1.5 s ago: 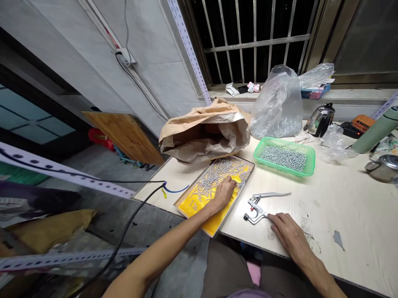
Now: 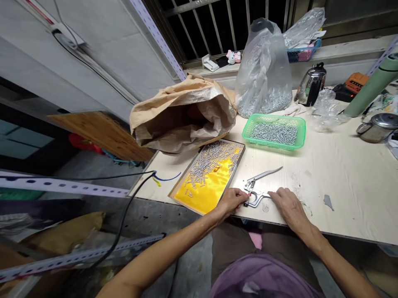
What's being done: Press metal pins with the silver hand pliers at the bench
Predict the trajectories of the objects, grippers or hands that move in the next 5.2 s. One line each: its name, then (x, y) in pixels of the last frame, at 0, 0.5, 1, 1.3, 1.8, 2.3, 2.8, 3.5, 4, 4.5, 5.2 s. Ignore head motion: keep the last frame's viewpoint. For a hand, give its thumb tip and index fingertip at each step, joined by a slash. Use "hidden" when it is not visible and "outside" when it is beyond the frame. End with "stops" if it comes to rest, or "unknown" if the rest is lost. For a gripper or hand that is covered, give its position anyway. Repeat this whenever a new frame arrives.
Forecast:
silver hand pliers: (260, 192) (260, 194) (259, 193) (261, 192) (271, 192) (268, 186) (258, 188) (257, 185) (258, 196) (261, 193) (262, 196)
left hand: (249, 195)/(247, 199) (250, 200)/(246, 204) (251, 200)/(245, 206) (256, 197)/(255, 193) (269, 196)/(269, 187) (271, 200)/(274, 188) (280, 217)/(282, 202) (250, 224)/(255, 219) (220, 158)/(221, 162) (219, 159)/(223, 162) (254, 200)/(250, 204)
right hand: (279, 198)/(268, 194) (270, 202)/(267, 179) (270, 199)/(267, 177) (269, 195)/(267, 183) (276, 194)/(275, 188) (275, 188)/(275, 180) (250, 192)/(250, 193) (240, 195)/(238, 197) (275, 134)/(272, 122) (266, 187)/(261, 185) (281, 203)/(274, 203)

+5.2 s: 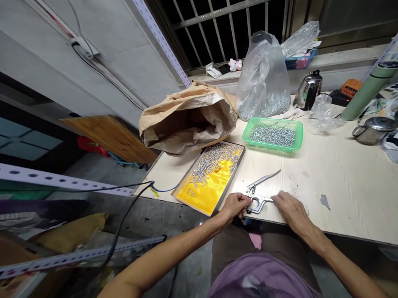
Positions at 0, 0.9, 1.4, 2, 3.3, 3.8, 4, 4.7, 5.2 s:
silver hand pliers: (262, 196) (261, 197) (261, 197) (269, 196) (262, 187) (254, 198) (256, 197) (274, 195) (264, 194)
left hand: (253, 199)/(249, 203) (250, 204)/(250, 208) (252, 203)/(249, 210) (270, 199)/(270, 190) (272, 212)/(281, 203) (239, 188)/(243, 186) (231, 190)/(235, 190) (248, 191)/(248, 194) (228, 158)/(228, 164)
right hand: (279, 202)/(272, 203) (274, 203)/(269, 178) (273, 201)/(269, 180) (272, 199)/(271, 189) (249, 199)/(249, 201) (249, 180)/(248, 183) (259, 194)/(258, 194) (283, 198)/(283, 202) (273, 197)/(272, 201)

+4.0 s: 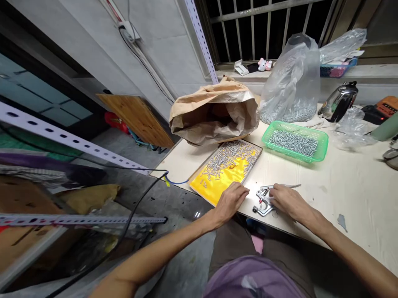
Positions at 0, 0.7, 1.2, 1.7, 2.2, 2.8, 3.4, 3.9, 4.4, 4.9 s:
silver hand pliers: (267, 202) (288, 204) (277, 201) (275, 202) (271, 202) (277, 202) (277, 203) (276, 206) (276, 207) (288, 208)
small metal pin: hidden hidden hidden hidden (234, 170) (261, 198) (266, 205) (265, 211) (265, 211) hidden
left hand: (246, 190)/(249, 191) (261, 194)/(260, 197) (246, 157)/(245, 163) (242, 164)/(243, 166) (238, 171)/(233, 173) (264, 197)/(260, 199) (266, 207)/(263, 212) (267, 214)/(260, 217) (265, 213)/(259, 218) (287, 217)/(293, 197)
right hand: (272, 199)/(271, 199) (298, 210)/(296, 214) (287, 206)/(285, 210) (279, 197)/(274, 195) (241, 168)/(240, 171) (290, 207)/(286, 205) (296, 215)/(288, 209) (288, 215)/(287, 195) (287, 215)/(285, 194) (292, 218)/(291, 200)

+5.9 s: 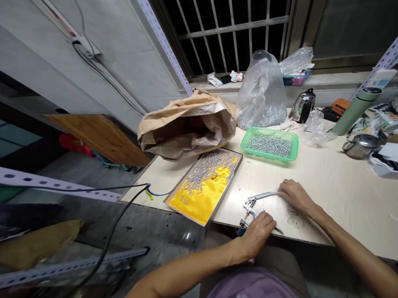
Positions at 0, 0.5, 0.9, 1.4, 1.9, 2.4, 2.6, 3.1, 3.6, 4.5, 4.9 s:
small metal pin: hidden hidden hidden hidden hidden hidden hidden (218, 174) (212, 189) (249, 213) (248, 215)
left hand: (272, 227)/(275, 229) (249, 217)/(257, 212) (244, 214)/(241, 216) (244, 217)/(244, 218) (240, 173)/(242, 174) (211, 173)/(214, 177) (212, 172)/(214, 176) (216, 175)/(216, 177) (217, 190)/(212, 191) (250, 213)/(246, 219) (249, 218)/(245, 221)
right hand: (279, 192)/(279, 195) (251, 162)/(247, 163) (245, 164)/(241, 163) (262, 212)/(260, 213) (275, 219)/(270, 222) (271, 219)/(271, 223) (270, 219)/(271, 223) (258, 207)/(257, 206) (212, 185)/(211, 190) (273, 223)/(267, 219) (273, 222)/(268, 222)

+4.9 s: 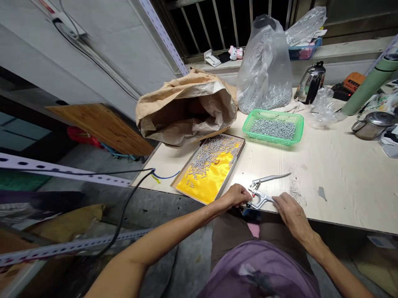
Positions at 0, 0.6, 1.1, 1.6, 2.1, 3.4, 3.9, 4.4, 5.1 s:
silver hand pliers: (264, 194) (262, 194) (261, 194) (273, 193) (275, 188) (261, 180) (261, 191) stops
left hand: (252, 199)/(249, 201) (252, 199)/(247, 202) (254, 198)/(247, 203) (272, 201)/(275, 184) (275, 191)/(271, 187) (266, 190)/(267, 182) (228, 161)/(228, 163) (225, 163)/(227, 165) (254, 196)/(248, 198)
right hand: (276, 202)/(271, 202) (273, 202)/(271, 175) (275, 198)/(270, 180) (278, 198)/(273, 180) (280, 189)/(280, 189) (243, 190)/(245, 195) (269, 129)/(267, 115) (272, 194)/(267, 192) (277, 195)/(273, 199)

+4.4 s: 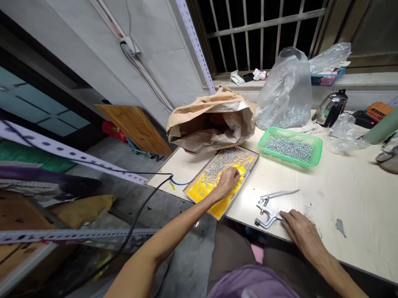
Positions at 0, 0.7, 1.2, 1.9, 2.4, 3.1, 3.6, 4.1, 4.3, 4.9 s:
silver hand pliers: (272, 211) (272, 212) (271, 213) (271, 214) (283, 213) (284, 208) (268, 208) (272, 203) (272, 201) (269, 210)
left hand: (238, 177)/(240, 179) (264, 218)/(258, 218) (264, 221)/(256, 222) (262, 215)/(256, 219) (285, 220)/(282, 209) (287, 211)/(282, 210) (287, 229)/(291, 224) unknown
right hand: (285, 219)/(279, 215) (290, 221)/(285, 224) (284, 225)/(284, 200) (286, 224)/(287, 204) (286, 217)/(286, 209) (284, 210)/(289, 212) (290, 197)/(289, 198) (254, 208)/(257, 214) (246, 202)/(246, 205) (283, 181)/(277, 171)

